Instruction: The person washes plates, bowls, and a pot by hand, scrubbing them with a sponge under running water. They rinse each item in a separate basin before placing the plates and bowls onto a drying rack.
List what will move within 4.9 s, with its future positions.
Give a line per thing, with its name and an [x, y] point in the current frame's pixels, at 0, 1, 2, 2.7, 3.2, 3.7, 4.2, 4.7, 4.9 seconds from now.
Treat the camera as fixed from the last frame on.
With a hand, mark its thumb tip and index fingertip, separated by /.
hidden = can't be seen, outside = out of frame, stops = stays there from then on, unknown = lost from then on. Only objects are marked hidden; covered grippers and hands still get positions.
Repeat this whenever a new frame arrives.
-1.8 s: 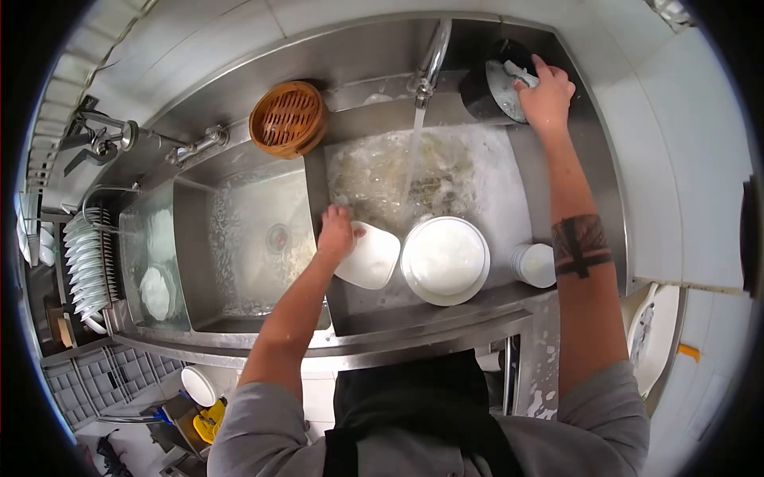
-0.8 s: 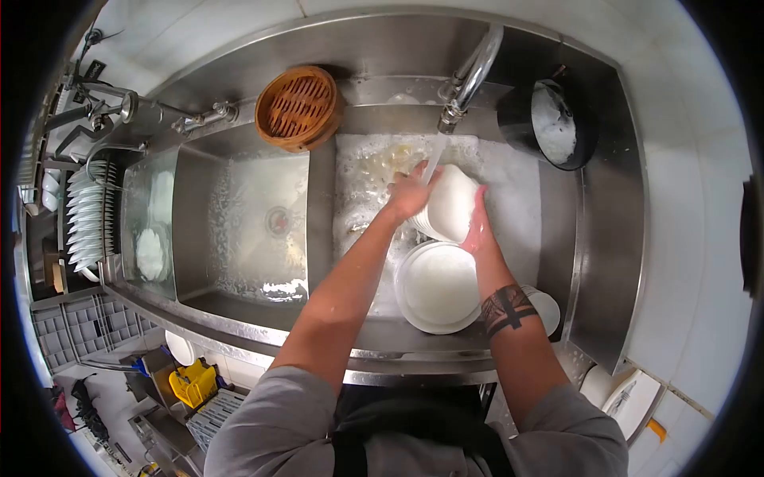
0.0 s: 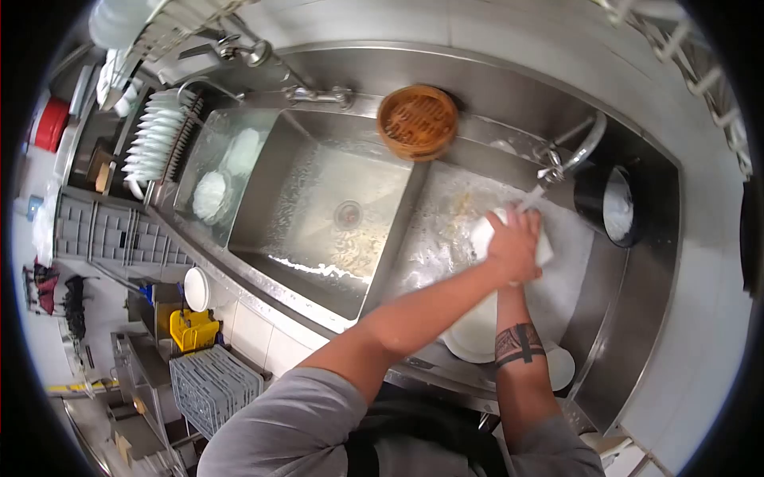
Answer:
stack of white square dishes: [507, 238] [196, 175] [253, 205] hidden hidden hidden hidden hidden hidden
blue-green sponge: hidden hidden hidden hidden hidden [607, 199] [533, 229] [466, 258] hidden
stack of white round plates: [473, 332] [473, 332] [473, 332] [483, 318] [487, 257] [504, 222] stops
small white plate: hidden hidden hidden hidden hidden hidden [513, 227] [477, 262] [453, 265]
left hand: [537, 266]/[533, 210] [189, 196]/[174, 158] [243, 227]/[245, 220] [360, 251]/[376, 236] [482, 257]/[450, 242] [479, 197]/[466, 192] [499, 220]/[503, 203] [457, 234]/[452, 238] [432, 247]/[430, 240]
right hand: [535, 241]/[507, 222] [218, 148]/[205, 158] [227, 205]/[234, 204] [526, 323]/[502, 317] [547, 264]/[547, 257] [610, 211]/[612, 195] [526, 224]/[543, 218] [460, 269]/[468, 248] [477, 269]/[484, 265]

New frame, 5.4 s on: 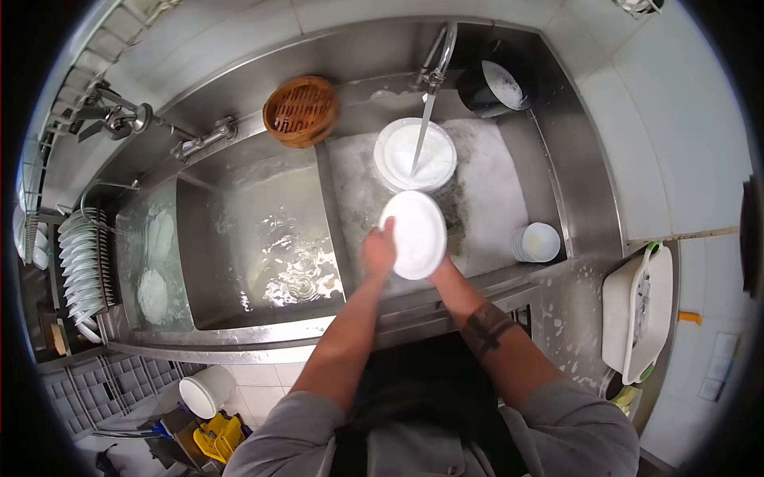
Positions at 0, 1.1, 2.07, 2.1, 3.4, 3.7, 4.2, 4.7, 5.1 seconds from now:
blue-green sponge: hidden [491, 94] [434, 226] [431, 230] hidden hidden hidden hidden hidden
small white plate: [417, 153] [409, 156] [404, 252] [409, 258] [406, 152] [446, 139] [192, 224] [172, 281] hidden
left hand: [392, 219]/[381, 232] [403, 154]/[392, 150] [375, 238]/[366, 240] [378, 242]/[367, 241] [389, 157]/[407, 149] [427, 137]/[432, 123] [175, 218]/[173, 208] [182, 265]/[178, 263] [144, 227]/[150, 226]
right hand: [431, 216]/[411, 210] [482, 100]/[484, 90] [416, 233]/[421, 221] [417, 235]/[424, 221] [411, 121]/[404, 109] [439, 156]/[437, 152] [176, 251]/[168, 227] [165, 276]/[168, 267] [228, 251]/[230, 248]

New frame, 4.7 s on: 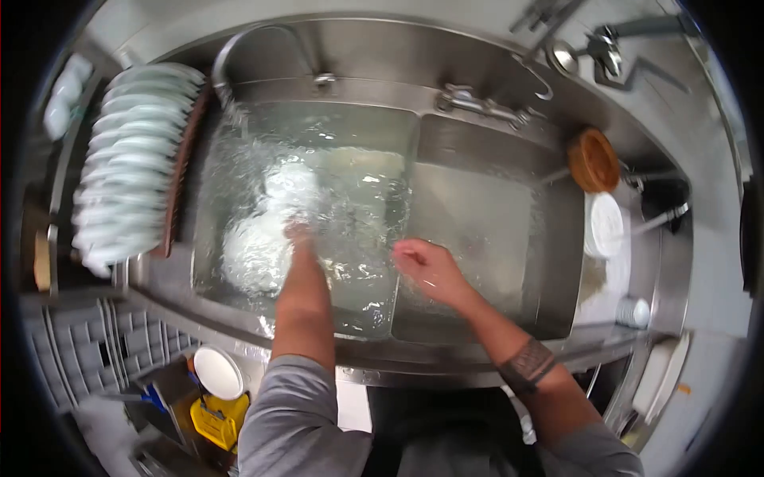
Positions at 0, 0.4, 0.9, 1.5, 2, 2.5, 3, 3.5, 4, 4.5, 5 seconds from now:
blue-green sponge: hidden hidden [682, 221] [653, 193] [646, 244] [623, 251] [622, 307] [614, 290] [607, 275] [666, 200] [661, 276]
white dinner plate: [606, 224] [606, 224] [606, 224] [618, 227] [648, 225] [657, 272] [662, 286] [670, 302] [687, 285] stops
white dinner plate: hidden hidden hidden hidden hidden [645, 240] [645, 240] [645, 240] [619, 229] [626, 220] [620, 225]
left hand: [313, 223]/[303, 216] [310, 150]/[320, 154] [631, 231]/[621, 221] [606, 238]/[600, 236] [640, 226]/[628, 218] [628, 256]/[622, 255] [615, 271]/[606, 268] [613, 275]/[601, 276] [601, 248]/[598, 243] [616, 230]/[614, 230] [610, 238]/[604, 239]
right hand: [399, 257]/[400, 243] [550, 267]/[543, 263] [645, 228]/[642, 224] [649, 196]/[646, 193] [652, 239]/[649, 228] [616, 256]/[622, 247] [628, 291]/[621, 281] [635, 279]/[623, 270] [609, 278]/[609, 270] [662, 206]/[661, 196] [660, 274]/[660, 270]

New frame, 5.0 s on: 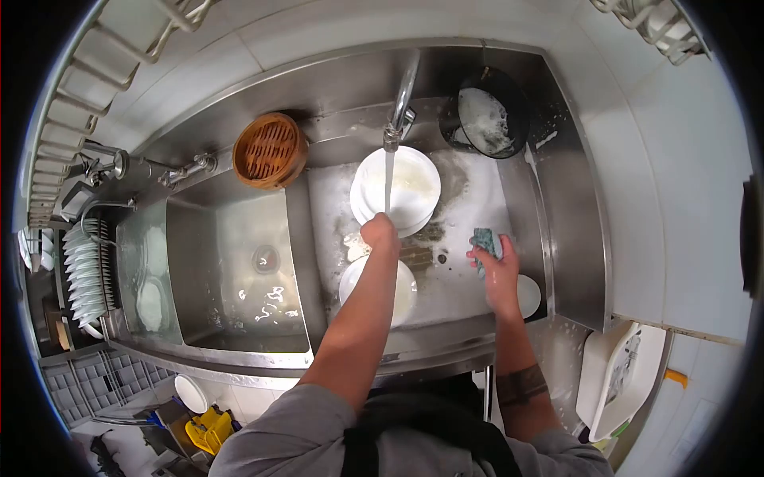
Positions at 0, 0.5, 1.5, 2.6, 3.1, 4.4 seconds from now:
blue-green sponge: [483, 247] [451, 240] [418, 246] hidden [497, 145] [416, 266]
white dinner plate: [398, 187] [421, 179] [465, 200] [465, 200] [471, 189] [351, 263]
white dinner plate: hidden [385, 206] [363, 261] [371, 302] [386, 273] hidden
left hand: [381, 212]/[383, 215] [392, 181]/[389, 186] [330, 246]/[332, 245] [348, 281]/[338, 267] [464, 196]/[469, 206] [323, 250]/[325, 242]
right hand: [475, 244]/[482, 236] [447, 236]/[448, 227] [396, 244]/[402, 233] [394, 286]/[404, 265] [499, 155]/[501, 126] [385, 260]/[398, 246]

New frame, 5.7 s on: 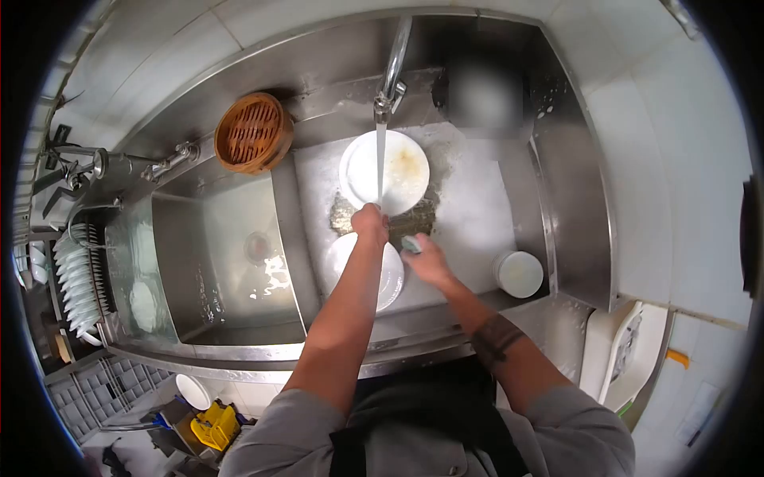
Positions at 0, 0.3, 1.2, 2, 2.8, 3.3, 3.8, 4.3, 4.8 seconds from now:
blue-green sponge: [411, 244] [504, 148] [375, 219] hidden [501, 160] [487, 117] [352, 230] [386, 254] [417, 239]
white dinner plate: [384, 172] [386, 171] [359, 220] [349, 222] [361, 276] [361, 276] [361, 276] [361, 276] hidden
white dinner plate: hidden hidden [390, 166] [390, 166] [347, 209] [387, 186] [385, 214] [334, 241] [373, 210]
left hand: [375, 201]/[375, 199] [375, 189]/[378, 189] [331, 210]/[325, 207] [318, 228]/[314, 221] [324, 208]/[323, 193] [358, 186]/[352, 177] [342, 218]/[346, 221] [302, 243]/[304, 239] [337, 244]/[332, 233]
right hand: [402, 251]/[413, 236] [484, 145]/[497, 127] [377, 234]/[379, 203] [418, 215]/[426, 207] [508, 147]/[518, 139] [470, 107]/[471, 96] [350, 236]/[349, 214] [378, 257]/[386, 239] [375, 256]/[381, 245]

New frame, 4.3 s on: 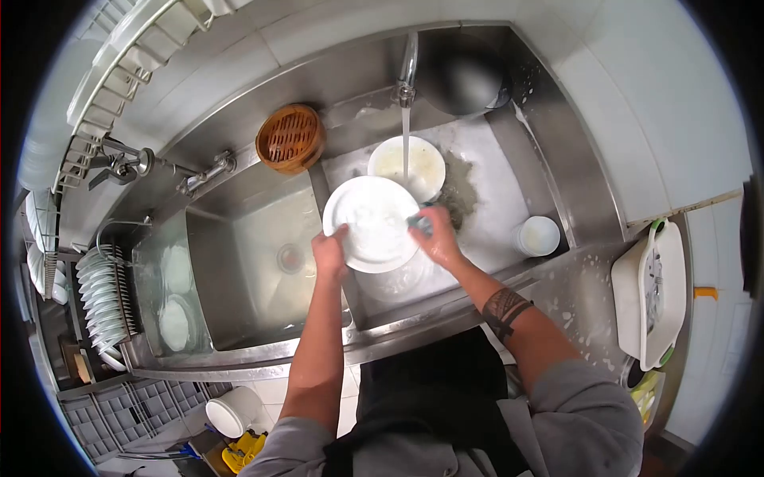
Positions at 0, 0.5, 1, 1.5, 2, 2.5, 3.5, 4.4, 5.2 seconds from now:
blue-green sponge: [420, 223] [446, 198] [477, 169] [488, 150] [498, 133] [507, 118] hidden [457, 216] [430, 234]
white dinner plate: [371, 224] [404, 190] [433, 211] [421, 191] [386, 192] [408, 244] hidden hidden hidden
white dinner plate: hidden hidden hidden hidden [472, 172] [431, 170] [410, 207] [398, 229] [397, 252]
left hand: [346, 221]/[346, 221] [379, 213]/[372, 209] [398, 189]/[395, 197] [389, 169]/[371, 171] [366, 175]/[362, 170] [410, 162]/[404, 156] [387, 187]/[374, 195] [365, 221]/[362, 217] [402, 188]/[398, 189]
right hand: [414, 227]/[419, 209] [413, 218]/[416, 213] [476, 164]/[446, 168] [461, 172]/[441, 177] [500, 166]/[491, 167] [491, 117]/[506, 110] [394, 170]/[407, 148] [450, 207]/[440, 195] [421, 240]/[428, 232]

